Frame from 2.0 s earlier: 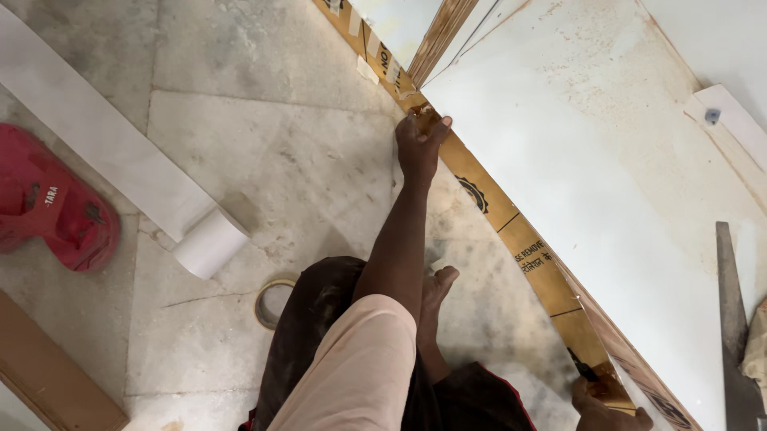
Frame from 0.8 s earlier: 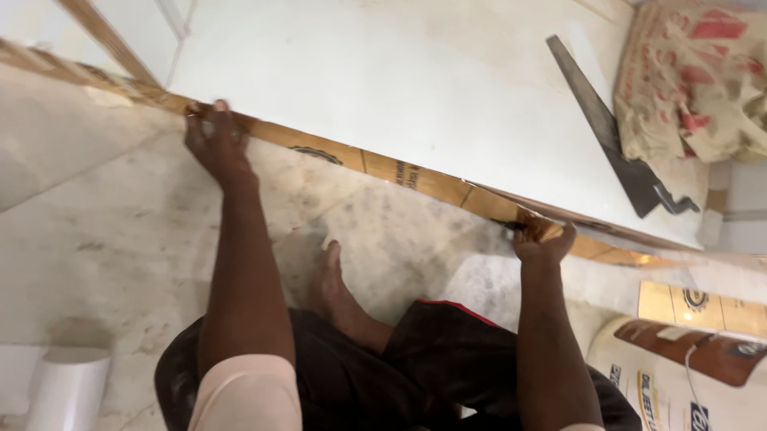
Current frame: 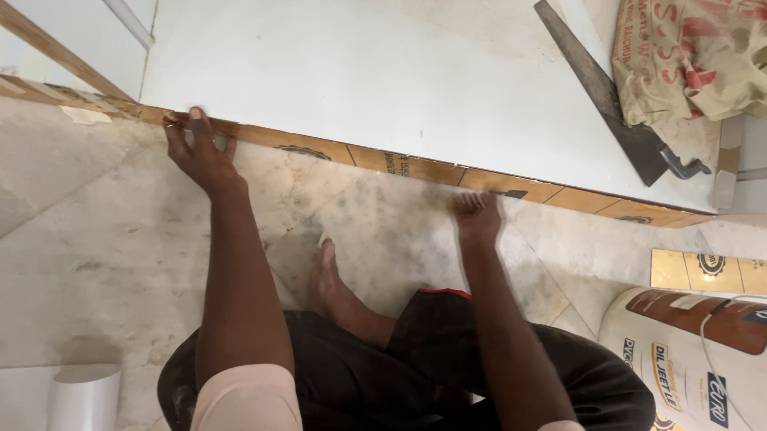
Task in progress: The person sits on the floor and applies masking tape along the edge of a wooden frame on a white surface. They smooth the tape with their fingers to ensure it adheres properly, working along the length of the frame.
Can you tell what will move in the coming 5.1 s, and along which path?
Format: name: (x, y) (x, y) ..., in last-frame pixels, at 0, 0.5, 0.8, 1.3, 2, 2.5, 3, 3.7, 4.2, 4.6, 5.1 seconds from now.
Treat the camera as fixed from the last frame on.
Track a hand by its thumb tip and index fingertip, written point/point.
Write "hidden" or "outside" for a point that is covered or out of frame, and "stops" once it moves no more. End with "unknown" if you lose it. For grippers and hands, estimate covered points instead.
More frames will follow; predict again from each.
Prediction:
long gold laminate strip with printed film: (429, 170) (425, 170) (421, 170) (425, 177) (452, 174) (442, 167) (422, 172) stops
left hand: (195, 110)/(177, 109) (199, 113)/(183, 110) (202, 114)/(179, 113) (212, 112)/(186, 106) (204, 113)/(176, 107) (203, 114)/(176, 115) (240, 114)/(196, 127) (237, 108)/(193, 118) (249, 109)/(170, 111) (251, 109)/(164, 112) (248, 112)/(157, 112)
right hand: (487, 184)/(486, 205) (343, 148)/(325, 146) (322, 141)/(314, 142) (300, 144)/(285, 135) (424, 169)/(420, 158) (499, 177)/(495, 175) (504, 176)/(492, 177) (503, 167)/(489, 170) (442, 154)/(440, 158) stops

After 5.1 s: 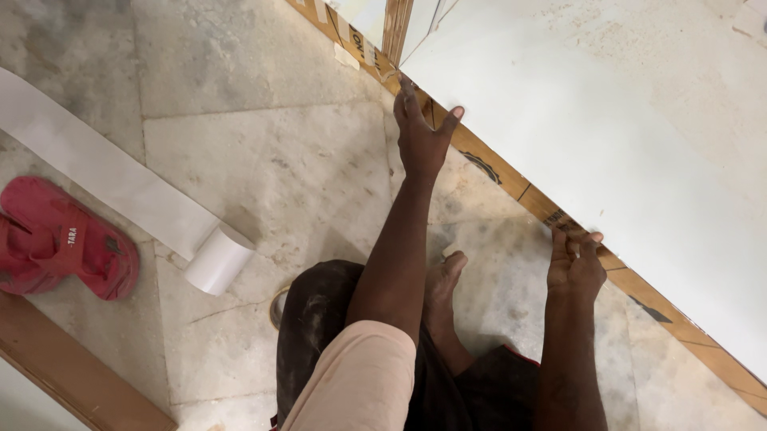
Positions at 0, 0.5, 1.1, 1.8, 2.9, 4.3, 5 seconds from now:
long gold laminate strip with printed film: (578, 235) (573, 231) (565, 231) (575, 236) (576, 234) (602, 254) (594, 253)
left hand: (463, 110)/(399, 77) (436, 110)/(399, 81) (443, 114)/(400, 91) (467, 131)/(410, 87) (534, 199)/(495, 149) (561, 218)/(522, 173) (572, 226)/(533, 173)
right hand: (598, 234)/(594, 235) (594, 232)/(590, 232) (591, 234)/(583, 234) (597, 235)/(587, 238) (594, 236)/(578, 231) (618, 275)/(685, 273) (614, 303)/(655, 323)

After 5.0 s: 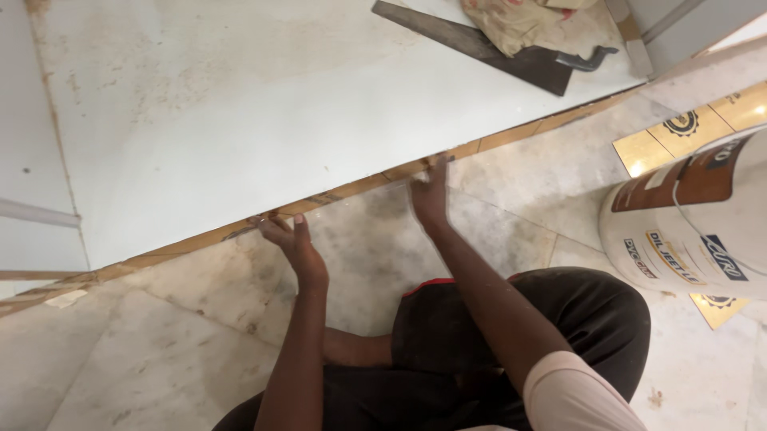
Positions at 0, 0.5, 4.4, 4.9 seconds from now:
long gold laminate strip with printed film: (354, 188) (353, 182) (442, 153) (388, 165)
left hand: (300, 215)/(250, 216) (295, 211)/(249, 213) (262, 196)/(233, 213) (277, 194)/(226, 221)
right hand: (414, 180)/(447, 153) (435, 167)/(470, 140) (595, 102)/(602, 90) (538, 119)/(534, 109)

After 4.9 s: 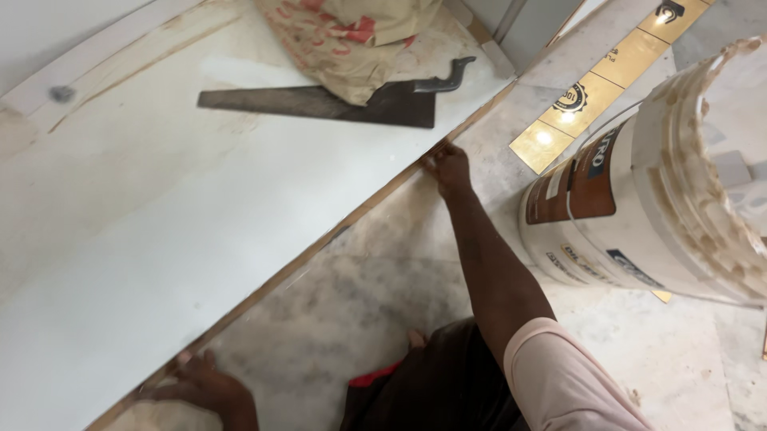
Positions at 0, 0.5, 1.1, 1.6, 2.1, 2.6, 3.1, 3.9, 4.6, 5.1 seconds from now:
long gold laminate strip with printed film: (294, 266) (237, 305) (246, 300) (293, 253) (319, 229) (262, 283) (250, 292) (247, 300) (250, 304) (243, 311)
left hand: (181, 354)/(142, 396) (195, 342)/(148, 375) (180, 349)/(135, 393) (182, 351)/(143, 393) (190, 345)/(148, 384) (191, 347)/(136, 388) (198, 347)/(149, 377) (238, 322)/(242, 308) (223, 330)/(236, 317) (205, 344)/(220, 327)
right hand: (437, 148)/(430, 139) (277, 270)/(275, 264) (389, 180)/(401, 144) (456, 119)/(475, 83) (498, 93)/(520, 53) (425, 147)/(460, 112) (275, 260)/(289, 239) (349, 214)/(355, 186) (311, 249)/(287, 225) (265, 290)/(237, 273)

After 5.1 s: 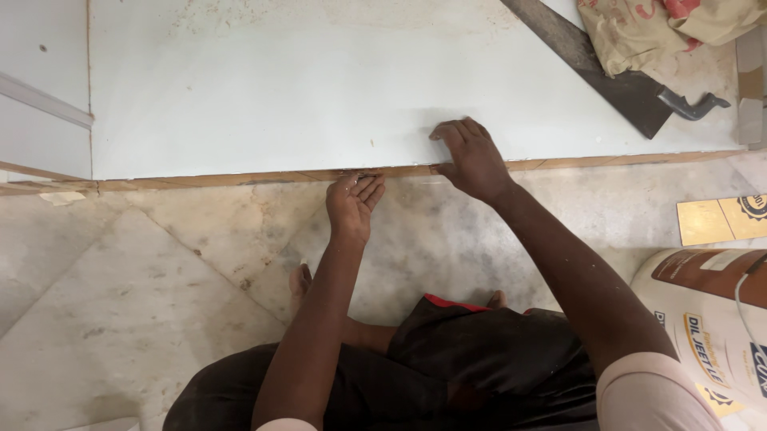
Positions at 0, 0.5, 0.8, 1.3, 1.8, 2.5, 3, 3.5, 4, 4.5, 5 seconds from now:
long gold laminate strip with printed film: (401, 171) (383, 172) (400, 171) (373, 174) (411, 167) (470, 155) (485, 157) (480, 169) (433, 152) (383, 148) (312, 134)
left hand: (350, 172)/(363, 170) (326, 170)/(353, 172) (307, 175)/(343, 166) (299, 176)/(348, 173) (309, 170)/(354, 169) (365, 166)/(350, 161) (343, 176)/(335, 169) (331, 194)/(324, 187) (390, 167)/(377, 153) (282, 144)/(262, 147) (171, 138)/(150, 146)
right hand: (435, 170)/(435, 138) (383, 171)/(381, 137) (325, 175)/(320, 140) (404, 173)/(381, 162) (496, 165)/(474, 155) (695, 174)/(743, 167) (702, 169)/(746, 153) (705, 171)/(736, 163) (656, 173)/(665, 161) (382, 192)/(365, 161) (139, 132)/(106, 132)

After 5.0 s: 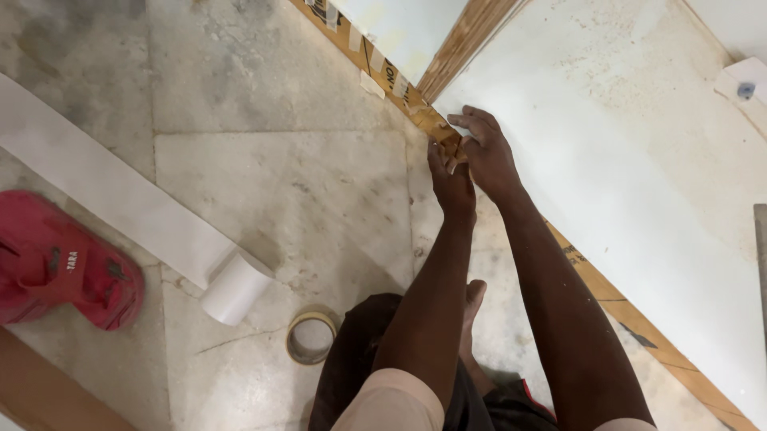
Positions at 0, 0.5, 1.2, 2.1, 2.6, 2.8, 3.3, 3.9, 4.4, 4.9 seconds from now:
left hand: (465, 154)/(436, 136) (461, 153)/(437, 140) (460, 149)/(446, 133) (454, 149)/(448, 133) (451, 151)/(427, 118) (448, 147)/(427, 114) (450, 150)/(431, 111) (473, 139)/(425, 129) (480, 141)/(422, 128) (485, 148)/(427, 131)
right hand: (471, 143)/(452, 121) (465, 130)/(444, 114) (453, 135)/(442, 109) (447, 141)/(445, 116) (484, 148)/(490, 120) (488, 160)/(497, 134) (475, 157)/(495, 127) (479, 166)/(497, 135) (483, 171)/(501, 133) (503, 194)/(532, 157)

